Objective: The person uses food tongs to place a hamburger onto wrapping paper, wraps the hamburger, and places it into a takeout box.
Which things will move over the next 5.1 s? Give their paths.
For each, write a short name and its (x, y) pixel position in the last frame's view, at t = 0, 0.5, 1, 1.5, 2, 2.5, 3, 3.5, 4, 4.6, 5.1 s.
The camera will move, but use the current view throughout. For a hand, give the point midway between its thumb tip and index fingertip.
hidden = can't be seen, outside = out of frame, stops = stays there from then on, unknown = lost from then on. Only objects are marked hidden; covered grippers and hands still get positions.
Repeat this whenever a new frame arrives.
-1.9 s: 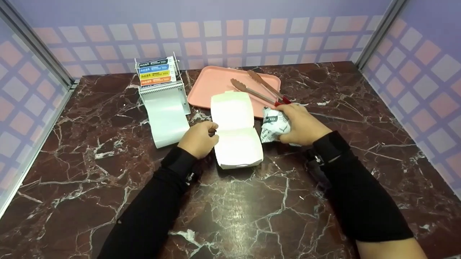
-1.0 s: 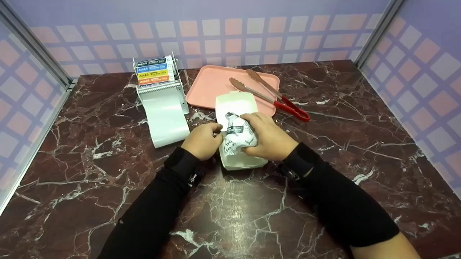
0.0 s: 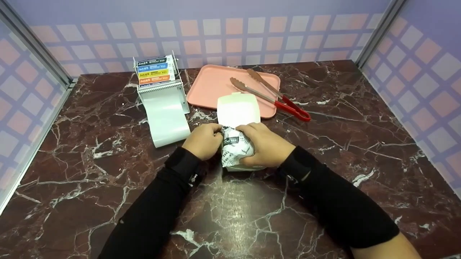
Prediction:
paper-wrapped hamburger: (238, 147) (241, 145) (246, 147) (248, 146) (248, 147) (248, 148) (248, 146) (250, 147) stops
left hand: (222, 127) (224, 133) (227, 139) (232, 139) (235, 140) (241, 139) (242, 138) (241, 137) (238, 129) (233, 118) (231, 115)
right hand: (236, 143) (241, 139) (259, 137) (257, 140) (255, 143) (254, 143) (255, 129) (255, 116) (254, 116) (254, 112) (256, 111)

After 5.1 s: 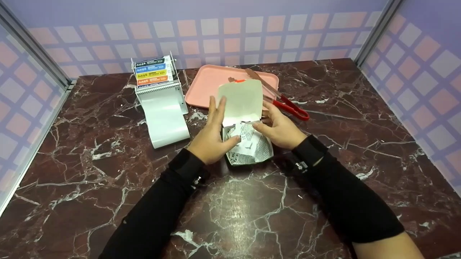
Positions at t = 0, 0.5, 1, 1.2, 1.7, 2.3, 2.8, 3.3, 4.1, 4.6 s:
paper-wrapped hamburger: (249, 143) (249, 143) (249, 152) (248, 154) hidden hidden hidden hidden hidden hidden
white and orange clamshell takeout box: (243, 123) (247, 127) (249, 137) (248, 139) (248, 139) stops
left hand: (229, 115) (226, 114) (236, 126) (239, 129) (241, 133) (243, 137) (242, 136) (243, 138) (248, 139) (248, 138)
right hand: (254, 110) (253, 111) (253, 127) (253, 133) (251, 133) (250, 133) stops

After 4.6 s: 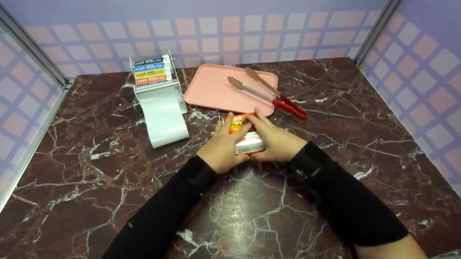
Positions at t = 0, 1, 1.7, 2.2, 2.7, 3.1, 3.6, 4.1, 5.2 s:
left hand: (247, 137) (240, 135) (237, 134) (243, 136) (244, 136) (243, 135) (244, 132) stops

